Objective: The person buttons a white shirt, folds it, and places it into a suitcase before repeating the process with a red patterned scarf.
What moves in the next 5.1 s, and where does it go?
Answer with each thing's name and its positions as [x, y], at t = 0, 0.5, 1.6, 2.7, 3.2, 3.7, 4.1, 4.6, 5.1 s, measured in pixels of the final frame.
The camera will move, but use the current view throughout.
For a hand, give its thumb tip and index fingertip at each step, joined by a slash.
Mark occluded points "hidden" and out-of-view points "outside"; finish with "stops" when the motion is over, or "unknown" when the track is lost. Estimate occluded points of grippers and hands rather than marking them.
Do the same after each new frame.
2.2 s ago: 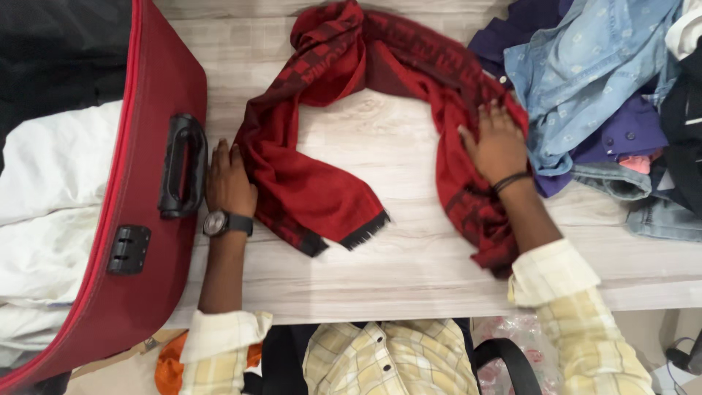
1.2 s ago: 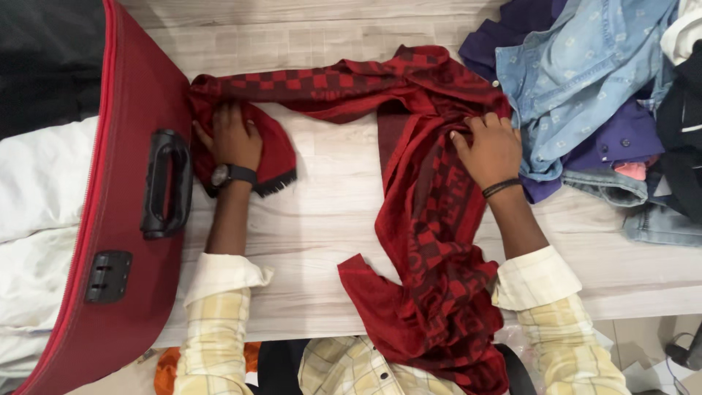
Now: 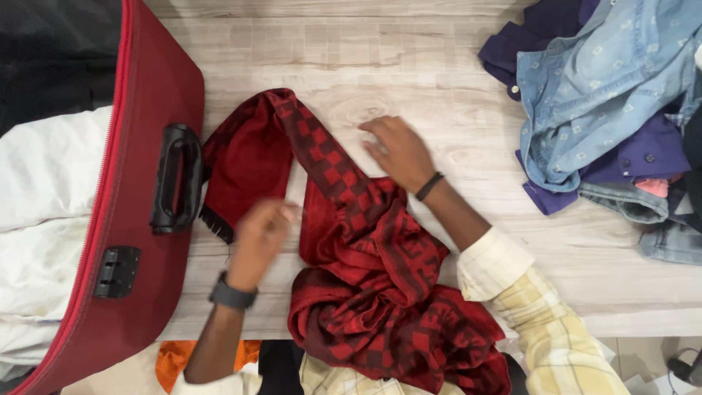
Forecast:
red patterned scarf: [362, 230] [361, 252] [375, 244] [373, 216] [377, 223] [372, 210] [371, 194] [375, 228] [376, 239]
left hand: [294, 222]/[298, 215] [322, 194]/[314, 145] [352, 172]/[326, 190] [292, 143]/[311, 140] [330, 149]/[323, 115] [295, 55]/[292, 31] [277, 40]/[258, 7] [272, 155]/[266, 135] [273, 175]/[264, 130]
right hand: [364, 149]/[364, 132] [355, 154]/[347, 150] [414, 135]/[443, 98] [416, 106]/[415, 84] [422, 144]/[410, 106] [416, 74]/[412, 52] [458, 39]/[473, 8] [449, 155]/[455, 128] [460, 162]/[452, 127]

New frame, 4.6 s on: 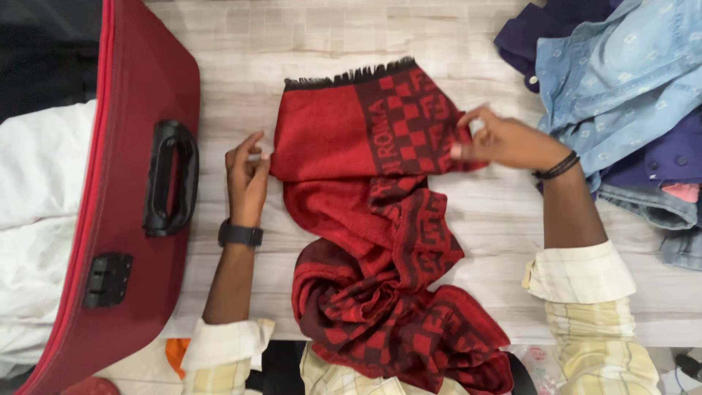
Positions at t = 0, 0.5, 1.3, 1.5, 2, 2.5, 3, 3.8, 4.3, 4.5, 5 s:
red patterned scarf: [378, 230] [379, 243] [385, 256] [388, 252] [392, 253] [392, 249] [382, 240] [377, 184] [382, 180] [384, 181] [390, 191]
left hand: [270, 153]/[263, 132] [271, 175]/[260, 128] [304, 187]/[297, 153] [300, 160]/[300, 135] [323, 170]/[311, 134] [306, 175]/[273, 136] [286, 115]/[290, 107] outside outside outside [250, 34]/[251, 22]
right hand: [458, 152]/[465, 122] [470, 161]/[462, 123] [473, 159]/[478, 142] [495, 142]/[525, 112] [509, 188]/[534, 159] [478, 233]/[481, 206] [500, 151]/[490, 139] [477, 4]/outside [447, 44]/[468, 32] [453, 78]/[464, 59] [451, 90]/[447, 51]

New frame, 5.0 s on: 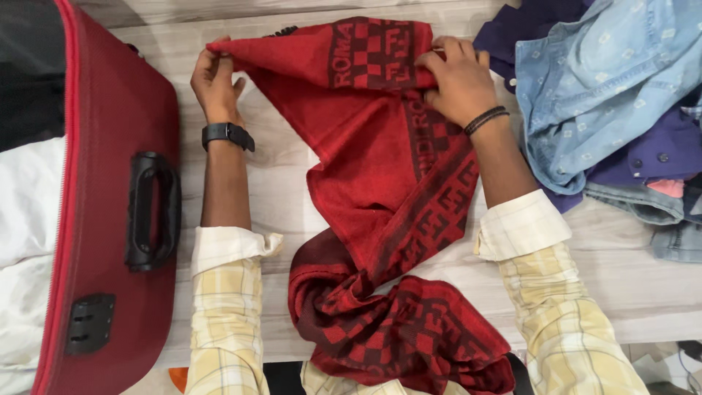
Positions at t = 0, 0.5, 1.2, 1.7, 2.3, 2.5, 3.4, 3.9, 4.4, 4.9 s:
red patterned scarf: [378, 203] [382, 228] [379, 198] [381, 200] [363, 223] [369, 229] [370, 224] [341, 213] stops
left hand: [225, 52]/[226, 39] [257, 147]/[270, 141] [262, 83]/[268, 67] [343, 210]/[342, 173] [280, 233]/[293, 213] [376, 179]/[386, 161] [396, 186]/[406, 163] [255, 123]/[235, 101] [232, 134]/[218, 108] [241, 132]/[228, 103]
right hand: [433, 97]/[428, 59] [499, 105]/[488, 108] [489, 38]/[484, 31] [434, 165]/[431, 148] [488, 198]/[463, 198] [443, 83]/[454, 80] [439, 107]/[444, 83] [435, 91]/[444, 87] [424, 100]/[432, 86] [434, 89]/[448, 78]

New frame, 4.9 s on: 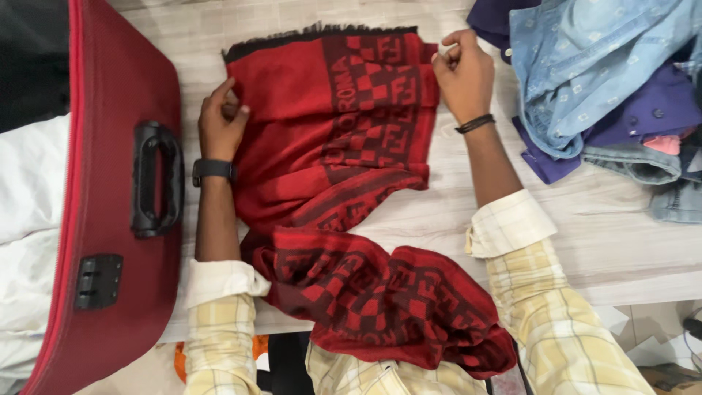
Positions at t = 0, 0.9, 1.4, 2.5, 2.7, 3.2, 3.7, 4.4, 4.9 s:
red patterned scarf: [340, 192] [352, 197] [356, 188] [359, 190] [362, 193] [365, 188] [366, 185] [369, 172] [372, 182]
left hand: [242, 112]/[229, 82] [316, 196]/[310, 153] [279, 84]/[263, 58] [253, 104]/[257, 76] [284, 86]/[276, 56] [308, 101]/[293, 65] [317, 81]/[301, 46] [291, 102]/[286, 72] [290, 100]/[285, 87]
right hand: [430, 63]/[444, 52] [416, 179]/[428, 163] [420, 51]/[442, 37] [428, 65]/[443, 36] [416, 45]/[436, 24] [442, 21]/[453, 9] [378, 56]/[393, 21] [453, 73]/[457, 45] [458, 85]/[455, 67]

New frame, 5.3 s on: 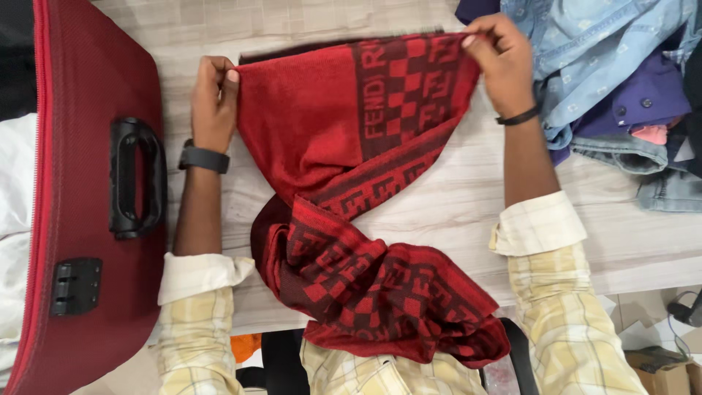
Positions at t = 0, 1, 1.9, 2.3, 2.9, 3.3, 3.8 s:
red patterned scarf: [351, 187] [326, 175] [326, 185] [330, 190] [342, 190] [351, 189] [359, 179]
left hand: [235, 67]/[230, 66] [218, 30]/[220, 9] [305, 245]/[287, 210] [232, 221]/[218, 184] [252, 228]/[239, 194] [238, 235]/[233, 212] [272, 114]/[253, 77]
right hand: [468, 39]/[469, 34] [436, 6]/[437, 2] [366, 260]/[353, 223] [423, 272]/[420, 268] [391, 202]/[366, 184] [422, 184]/[421, 175] [419, 66]/[443, 50]

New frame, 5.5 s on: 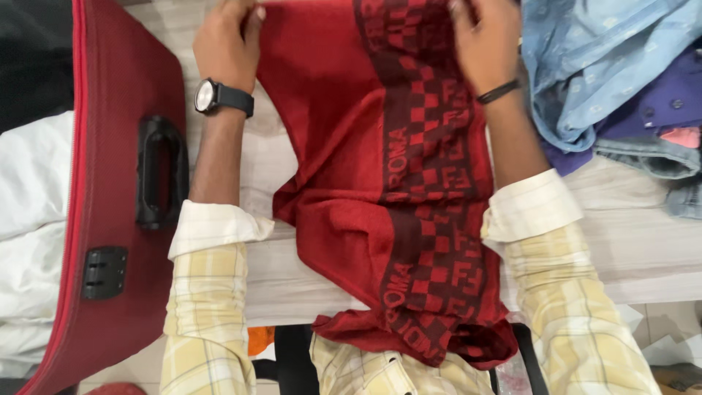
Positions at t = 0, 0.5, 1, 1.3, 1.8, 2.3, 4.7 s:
red patterned scarf: [389, 176] [387, 173] [382, 175] [377, 171] [380, 173] [374, 172] [385, 168]
left hand: [258, 14]/[253, 12] [258, 43]/[254, 23] [255, 61]/[268, 46] [272, 108]/[280, 85] [308, 97]/[299, 63] [295, 123]/[291, 96] [232, 23]/[231, 18]

